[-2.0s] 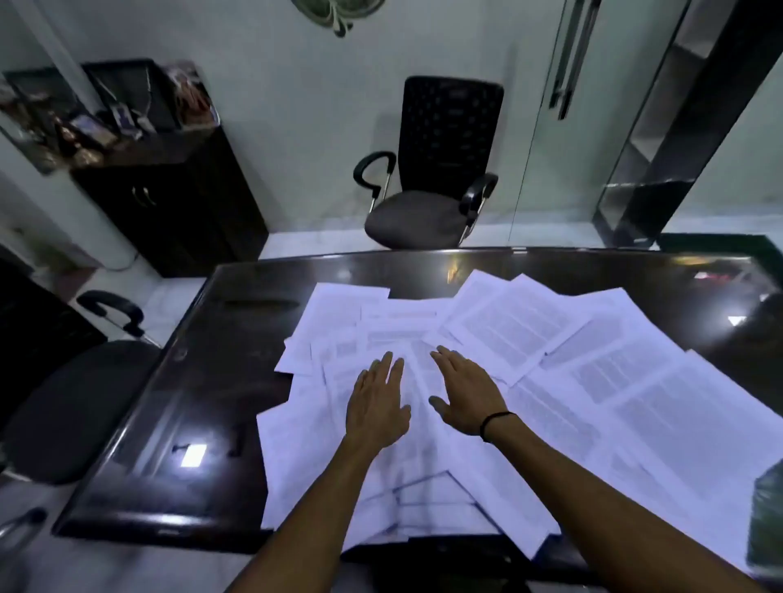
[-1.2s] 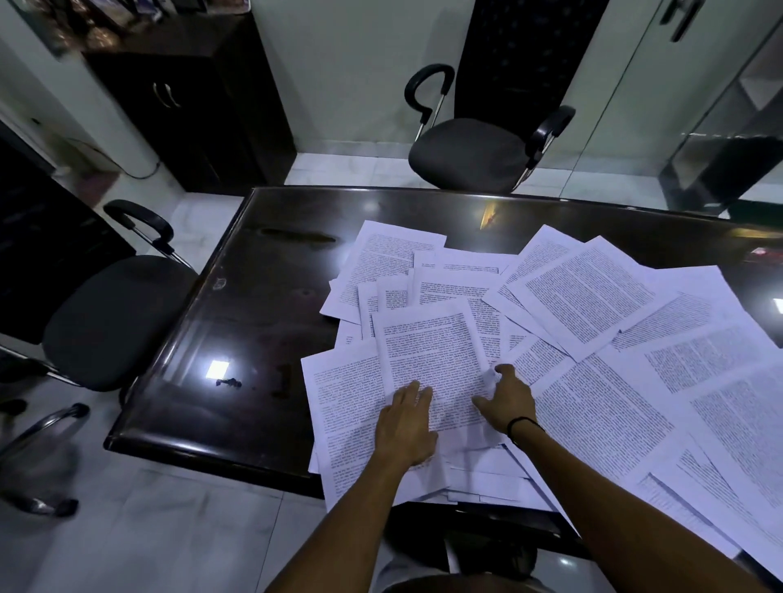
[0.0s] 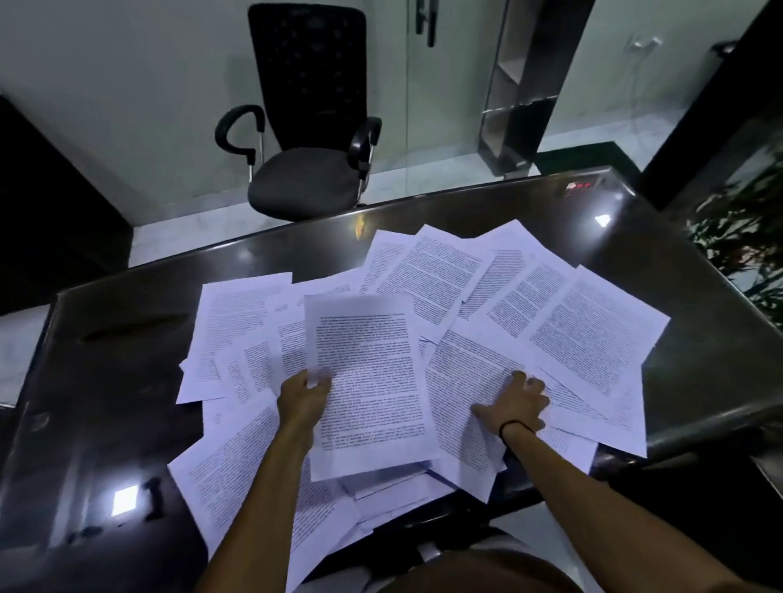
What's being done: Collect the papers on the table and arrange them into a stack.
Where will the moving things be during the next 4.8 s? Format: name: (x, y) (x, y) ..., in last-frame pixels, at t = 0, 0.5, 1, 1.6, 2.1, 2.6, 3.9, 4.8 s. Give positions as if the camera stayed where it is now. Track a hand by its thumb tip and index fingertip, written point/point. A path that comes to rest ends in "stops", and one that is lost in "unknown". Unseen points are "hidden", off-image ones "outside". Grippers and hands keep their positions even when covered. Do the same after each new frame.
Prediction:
stack of printed papers: (367, 385) (370, 376) (377, 357) (385, 348) (365, 338) (329, 362) (315, 351) (293, 361)
printed paper sheet: (471, 403) (465, 406) (448, 380) hidden hidden hidden hidden hidden
printed paper sheet: (431, 279) (431, 279) (431, 279) (431, 279) (430, 279) (411, 288) hidden hidden
printed paper sheet: (385, 257) (385, 257) (385, 257) (385, 257) (385, 257) hidden (402, 287) (353, 316)
left hand: (330, 369)/(323, 370) (329, 352)/(327, 356) (371, 340)/(375, 346) (336, 336)/(329, 338) (320, 334)/(310, 332) (277, 364)/(276, 364) (275, 354)/(259, 350) (257, 357)/(255, 354)
right hand: (470, 409)/(514, 379) (499, 403)/(507, 406) (476, 360)/(470, 357) (435, 304)/(463, 296) (437, 305)/(480, 288) (444, 309)/(449, 313) (406, 302)/(433, 279) (394, 305)/(393, 309)

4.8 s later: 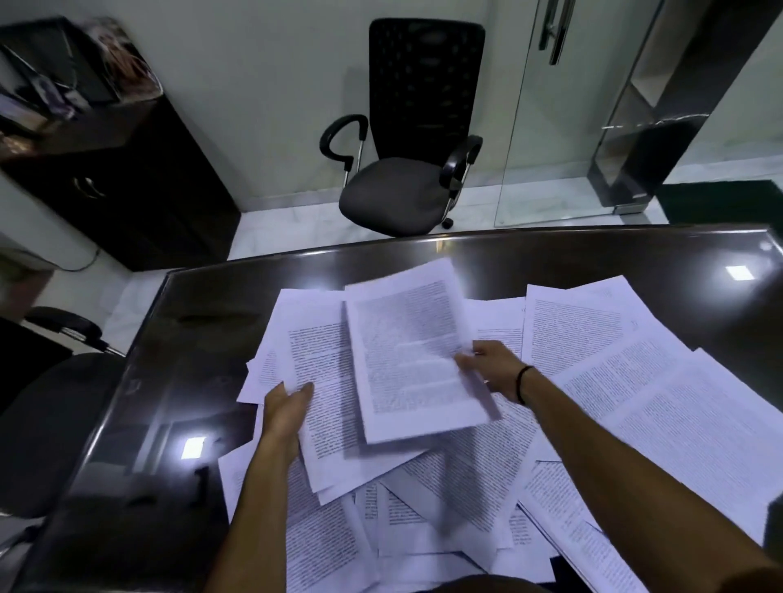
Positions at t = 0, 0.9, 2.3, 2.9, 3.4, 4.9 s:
stack of printed papers: (343, 397) (358, 432) (427, 412) (455, 371) (513, 428) (557, 408)
printed paper sheet: (471, 471) (480, 453) (494, 406) hidden hidden hidden
printed paper sheet: (697, 440) (697, 440) (697, 440) (697, 440) (697, 440) (718, 423)
left hand: (311, 384)/(310, 378) (317, 432)/(311, 419) (418, 371)/(434, 365) (413, 352)/(407, 338) (479, 403)/(477, 388) (531, 372)/(521, 362)
right hand: (458, 360)/(455, 364) (480, 477)/(532, 424) (485, 374)/(485, 372) (526, 334)/(511, 337) (549, 412)/(546, 396) (782, 446)/(772, 427)

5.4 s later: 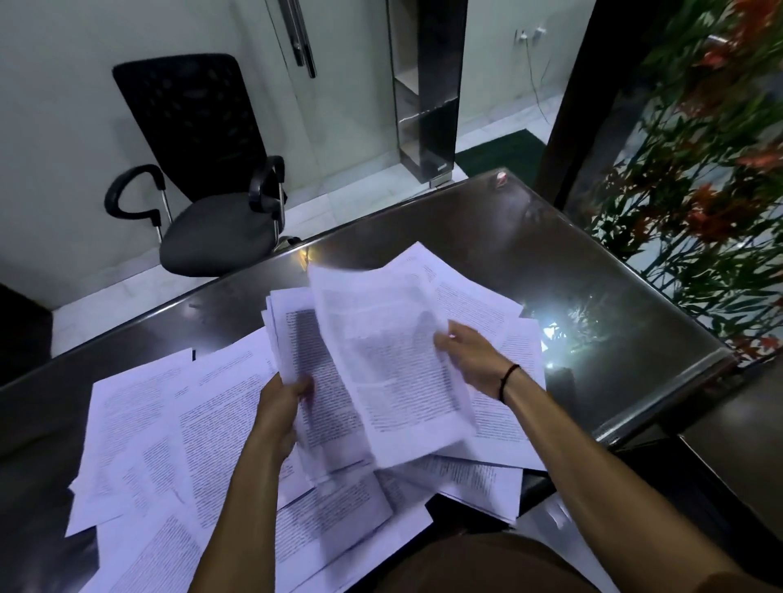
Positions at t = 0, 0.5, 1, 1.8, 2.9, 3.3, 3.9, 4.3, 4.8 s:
stack of printed papers: (324, 385) (358, 415) (359, 416) (323, 393) (308, 389) (307, 395) (289, 394) (260, 409) (325, 386)
printed paper sheet: (471, 312) (471, 312) (448, 321) (389, 298) hidden hidden hidden hidden hidden
printed paper sheet: (382, 299) (382, 299) (382, 299) (382, 299) (382, 299) (387, 317) (370, 294) (285, 346) (374, 335)
left hand: (309, 376)/(309, 369) (313, 397)/(314, 390) (322, 414)/(316, 406) (283, 376)/(296, 368) (268, 404)/(260, 391) (263, 406)/(256, 395) (242, 416)/(234, 407) (228, 417)/(222, 405) (298, 392)/(300, 379)
right hand: (434, 335)/(422, 334) (399, 379)/(396, 377) (429, 374)/(461, 338) (440, 303)/(432, 302) (337, 367)/(335, 358) (410, 358)/(440, 330) (410, 335)/(408, 327) (352, 374)/(360, 367) (417, 340)/(410, 337)

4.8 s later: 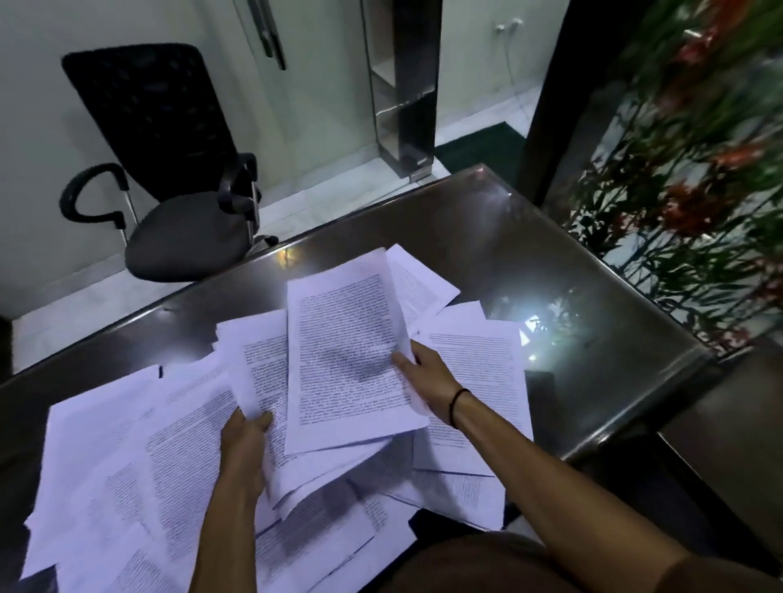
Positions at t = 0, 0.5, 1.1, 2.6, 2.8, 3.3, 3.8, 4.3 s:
stack of printed papers: (300, 403) (371, 383) (375, 410) (304, 462) (288, 451) (267, 437) (203, 431) (282, 419)
printed paper sheet: (278, 397) (278, 397) (278, 397) (278, 397) (292, 365) (278, 366) (257, 384) hidden
left hand: (271, 413)/(273, 397) (312, 366)/(325, 368) (335, 412)/(324, 403) (257, 467)/(250, 452) (240, 458)/(231, 447) (219, 449)/(209, 439) (146, 435)/(132, 428) (213, 420)/(229, 410)
right hand: (395, 354)/(388, 349) (416, 375)/(417, 354) (486, 407)/(522, 357) (340, 427)/(341, 420) (351, 393)/(362, 374) (367, 355)/(370, 349) (356, 331)/(353, 334) (329, 381)/(333, 374)

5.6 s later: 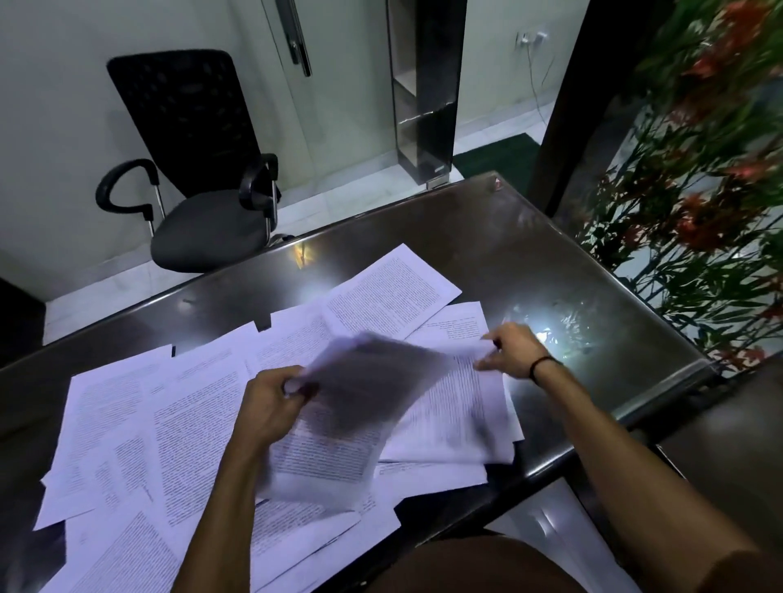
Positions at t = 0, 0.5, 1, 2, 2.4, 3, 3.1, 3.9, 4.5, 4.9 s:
stack of printed papers: (349, 416) (405, 370) (368, 335) (254, 444) (230, 447) (218, 427) (205, 427) (207, 450) (158, 502) (128, 498)
printed paper sheet: (453, 403) (443, 348) hidden hidden hidden hidden hidden hidden hidden hidden
printed paper sheet: (294, 345) (294, 345) (298, 350) (304, 357) (294, 361) (309, 330) (308, 324) (202, 440) (190, 419) (209, 383)
left hand: (313, 387)/(318, 387) (376, 337)/(393, 325) (318, 333)/(312, 323) (205, 456)/(199, 446) (181, 461)/(171, 453) (163, 432)/(149, 429) (148, 430)/(135, 424) (108, 476)/(139, 456) (97, 515)/(109, 500) (72, 533)/(84, 517)
right hand: (476, 368)/(493, 364) (405, 298)/(416, 298) (400, 329)/(399, 314) (319, 390)/(332, 374) (321, 389)/(345, 349) (351, 323)/(362, 328) (347, 318)/(356, 325) (249, 405)/(265, 412) (245, 388)/(245, 394) (262, 366)/(260, 374)

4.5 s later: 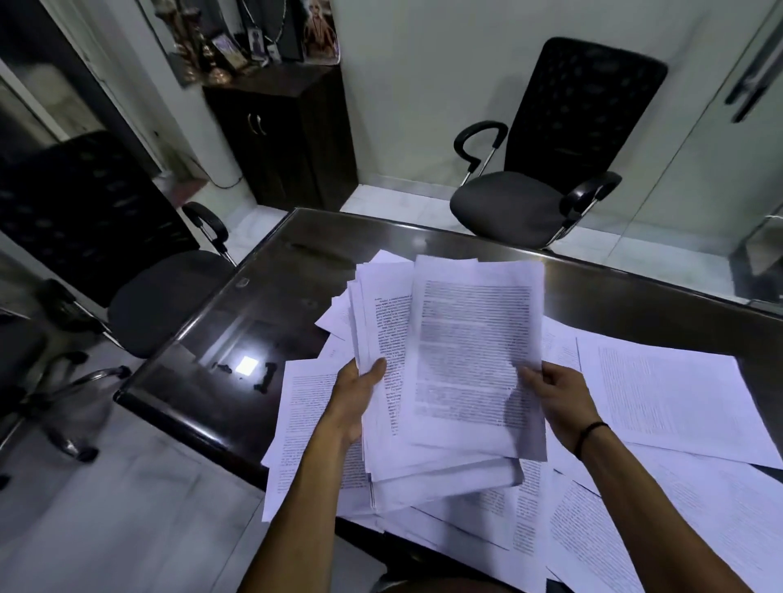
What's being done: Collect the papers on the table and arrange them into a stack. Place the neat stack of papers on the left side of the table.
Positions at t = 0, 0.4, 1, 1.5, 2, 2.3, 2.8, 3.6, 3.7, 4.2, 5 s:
stack of printed papers: (410, 385) (392, 364) (472, 391) (456, 394) (525, 320) (525, 368) (523, 370) (506, 362) (505, 359) (451, 393) (219, 344)
printed paper sheet: (475, 355) (507, 342) (494, 406) hidden hidden hidden hidden hidden hidden hidden hidden
left hand: (382, 360)/(386, 355) (361, 355)/(365, 350) (433, 353)/(435, 341) (410, 349)/(426, 362) (469, 329)/(461, 321) (490, 323)/(478, 327) (479, 304)/(478, 312) (456, 347)/(456, 332) (458, 344)/(456, 323) (402, 385)/(397, 355) (179, 344)/(181, 332)
right hand: (523, 367)/(518, 371) (550, 363)/(542, 367) (459, 348)/(442, 347) (493, 370)/(489, 361) (566, 354)/(575, 348) (599, 349)/(597, 365) (582, 325)/(585, 346) (559, 372)/(557, 357) (556, 368)/(553, 349) (492, 382)/(484, 366) (245, 359)/(245, 350)

